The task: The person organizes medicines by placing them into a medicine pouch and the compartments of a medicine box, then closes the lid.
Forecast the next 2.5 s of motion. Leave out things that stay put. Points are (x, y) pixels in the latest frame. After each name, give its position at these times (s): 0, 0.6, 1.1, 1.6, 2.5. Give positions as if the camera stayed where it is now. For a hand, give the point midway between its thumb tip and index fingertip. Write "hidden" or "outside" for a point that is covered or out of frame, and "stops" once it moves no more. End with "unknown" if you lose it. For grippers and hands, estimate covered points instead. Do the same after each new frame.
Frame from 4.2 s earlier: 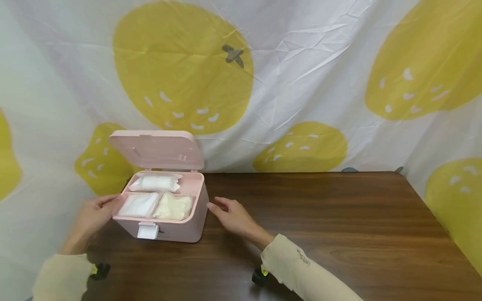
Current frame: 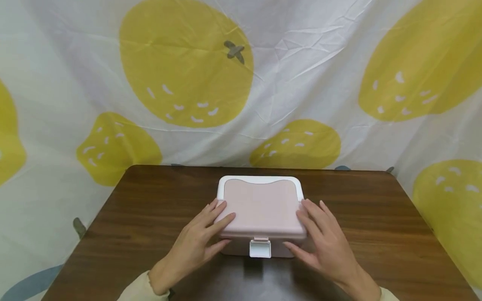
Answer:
right hand: (289, 225) (264, 231) (260, 236) (260, 237) unknown

